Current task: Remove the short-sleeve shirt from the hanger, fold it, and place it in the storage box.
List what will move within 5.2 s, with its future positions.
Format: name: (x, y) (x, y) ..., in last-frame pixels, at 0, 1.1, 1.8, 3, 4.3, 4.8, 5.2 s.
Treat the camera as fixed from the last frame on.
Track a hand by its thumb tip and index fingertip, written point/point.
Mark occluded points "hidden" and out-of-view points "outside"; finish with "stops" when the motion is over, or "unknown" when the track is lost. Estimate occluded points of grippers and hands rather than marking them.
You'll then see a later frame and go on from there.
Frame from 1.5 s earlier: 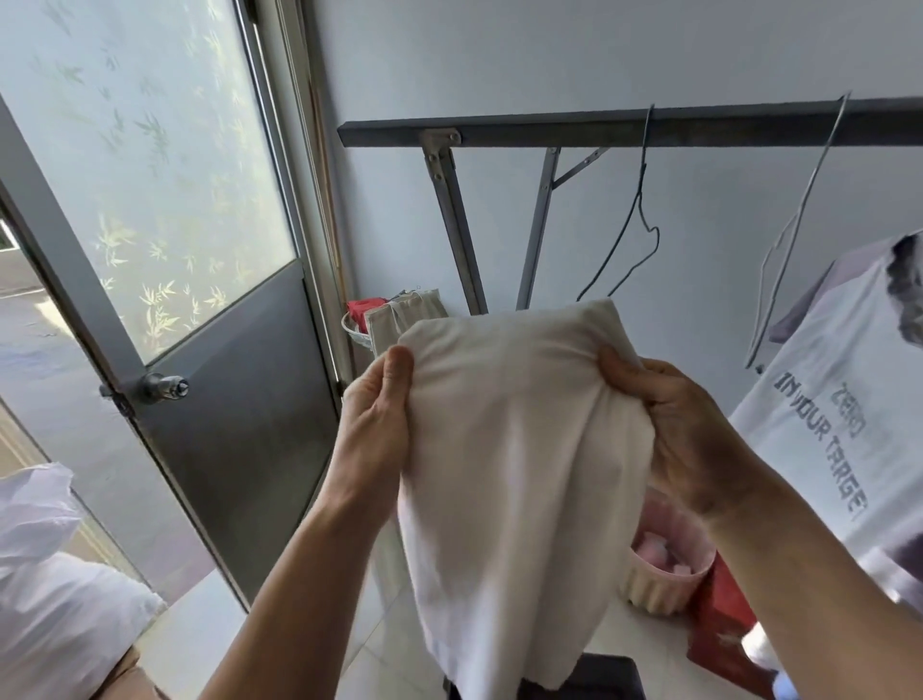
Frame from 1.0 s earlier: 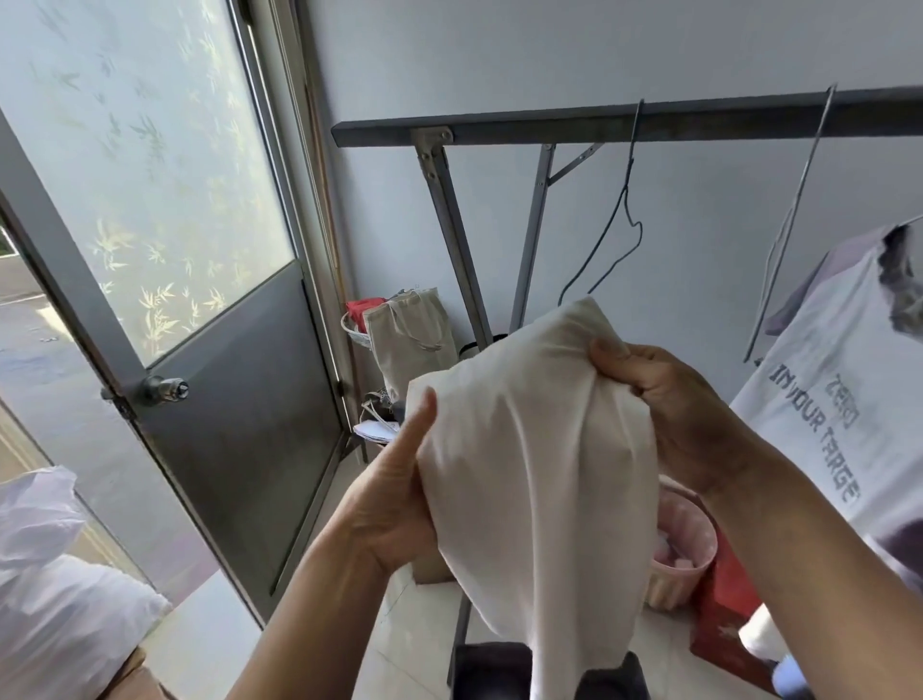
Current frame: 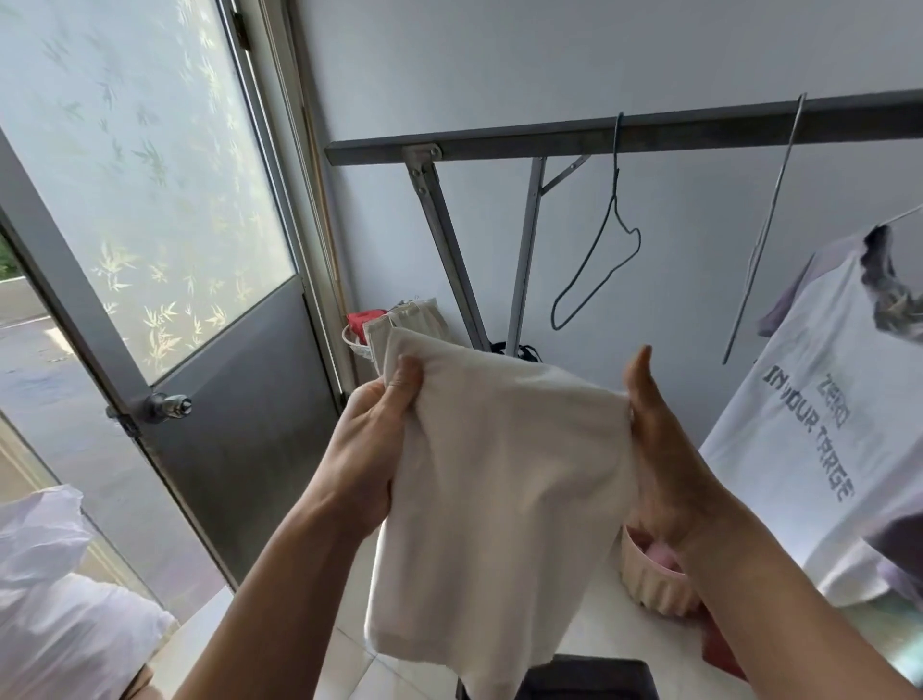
plain white shirt: (498, 498) (500, 443) (484, 526) (469, 518) outside outside outside
left hand: (415, 351)/(452, 391) (417, 425)/(488, 438) (496, 477)/(501, 437) (381, 460)/(392, 482) outside outside outside
right hand: (632, 346)/(531, 386) (555, 419)/(496, 436) (493, 451)/(521, 344) (538, 439)/(525, 466) (618, 664)/(585, 677) outside outside

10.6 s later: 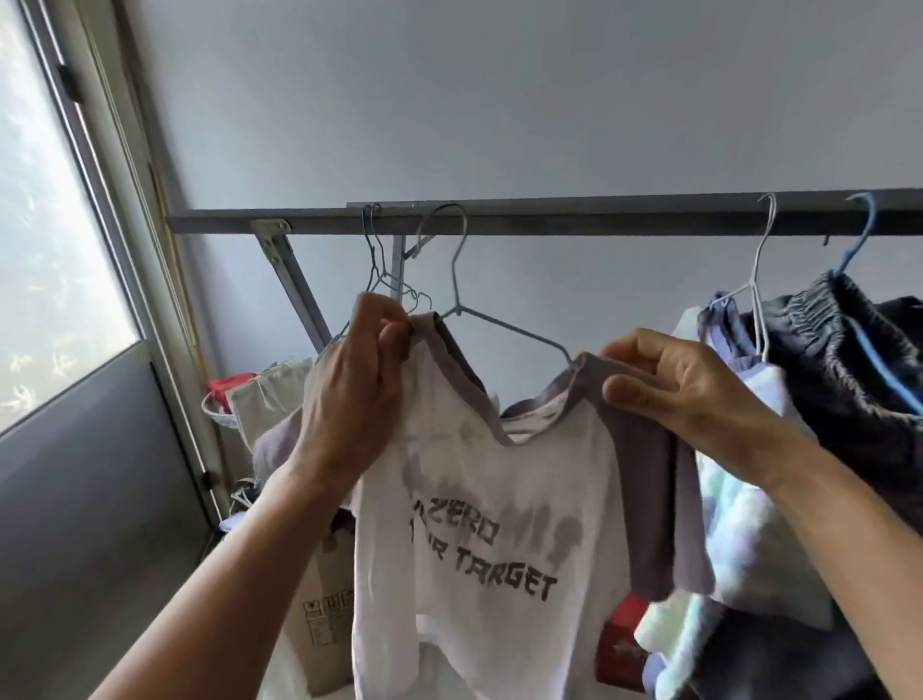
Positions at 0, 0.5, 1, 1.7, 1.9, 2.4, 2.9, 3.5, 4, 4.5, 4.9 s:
white printed T-shirt with purple sleeves: (498, 527) (448, 498) (379, 511) (330, 499) (330, 515) (309, 540) (334, 551) (326, 569) (383, 572) (407, 577) (415, 591)
light gray wire hanger: (461, 329) (377, 314) (430, 370) (480, 264) (452, 287) (436, 307) stops
left hand: (400, 317)/(401, 322) (289, 312)/(292, 319) (344, 339)/(349, 350) (366, 344)/(357, 357) (379, 364)/(355, 367) (347, 356)/(333, 361) (351, 389)/(359, 387) (274, 399)/(275, 412) (281, 418)/(279, 432) (300, 410)/(297, 431) (393, 412)/(393, 431)
right hand: (611, 384)/(593, 373) (630, 366)/(652, 400) (531, 362)/(531, 392) (536, 249)/(542, 267) (490, 289)/(494, 297) (418, 386)/(417, 381) (370, 384)/(367, 406) (463, 432)/(462, 443) (485, 404)/(488, 423) (472, 400)/(490, 426) (415, 409)/(429, 439)

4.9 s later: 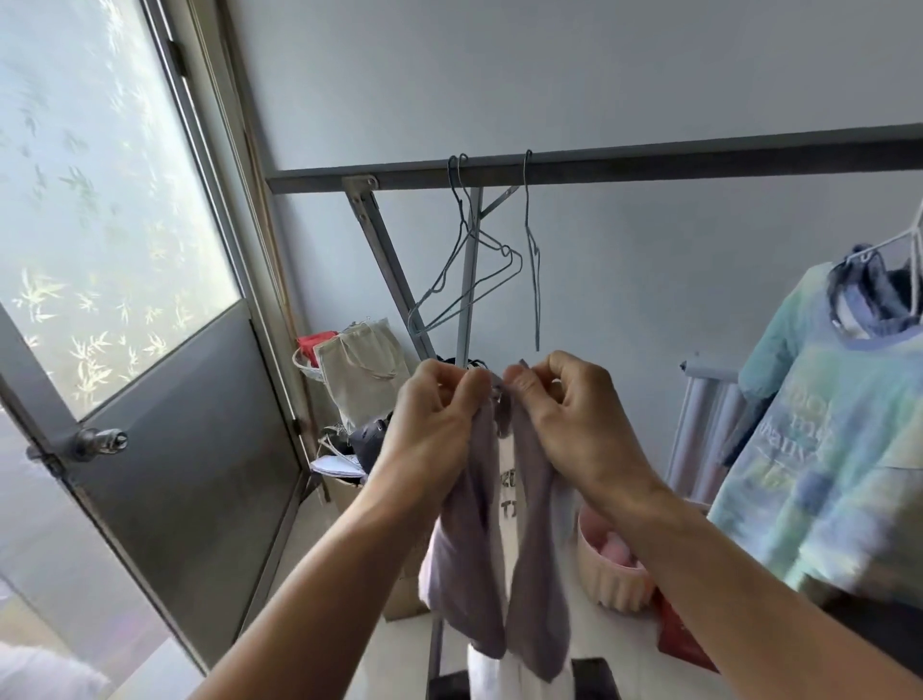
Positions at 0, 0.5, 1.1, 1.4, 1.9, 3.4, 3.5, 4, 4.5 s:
white printed T-shirt with purple sleeves: (500, 534) (524, 549) (502, 484) (477, 453) (516, 422) (543, 529) (532, 524) (532, 545) (530, 528)
left hand: (483, 362)/(482, 381) (465, 335)/(512, 374) (530, 321)/(500, 351) (508, 279)/(477, 315) (490, 272)/(477, 314) (503, 415)/(448, 346) (496, 415)/(469, 341) (493, 417)/(473, 427) (453, 348)/(475, 373)
right hand: (505, 361)/(518, 392) (481, 384)/(499, 387) (557, 407)/(550, 382) (601, 402)/(608, 429) (655, 330)/(639, 361) (545, 428)/(539, 383) (554, 422)/(575, 335) (554, 420)/(573, 421) (576, 394)/(540, 416)

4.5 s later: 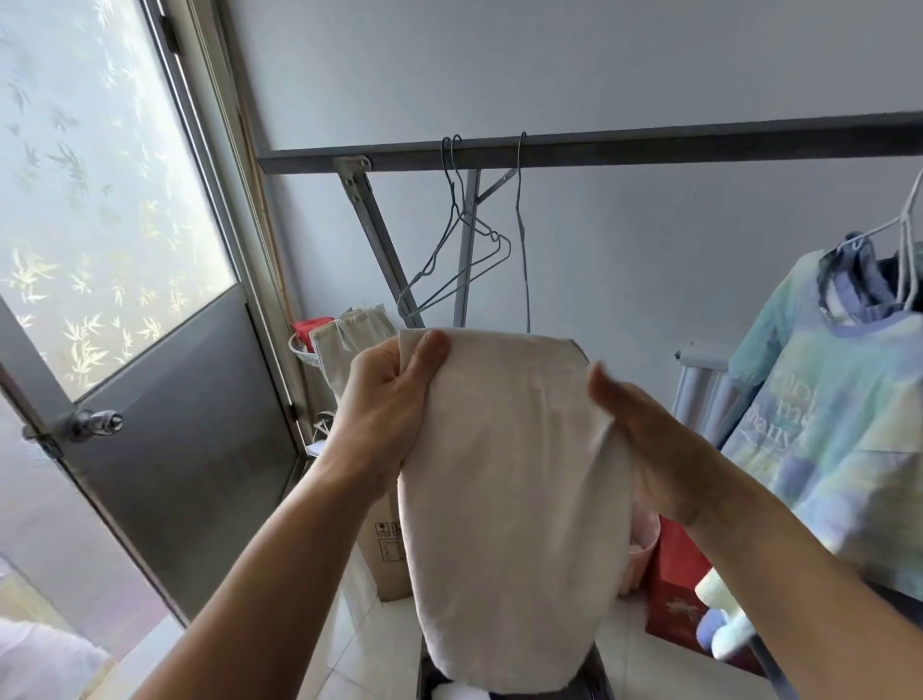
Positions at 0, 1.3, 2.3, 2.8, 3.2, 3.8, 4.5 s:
white printed T-shirt with purple sleeves: (512, 505) (509, 432) (498, 484) (495, 481) (482, 482) (474, 525) (477, 633)
left hand: (440, 329)/(462, 354) (487, 416)/(479, 423) (508, 468)/(500, 420) (496, 481)/(499, 444) (444, 464)/(449, 457) (434, 523)/(418, 488) (438, 608)/(440, 588)
right hand: (560, 375)/(525, 397) (563, 400)/(546, 394) (549, 410)/(570, 380) (520, 351)/(519, 373) (470, 403)/(513, 399) (454, 464)/(457, 469) (480, 598)/(479, 590)

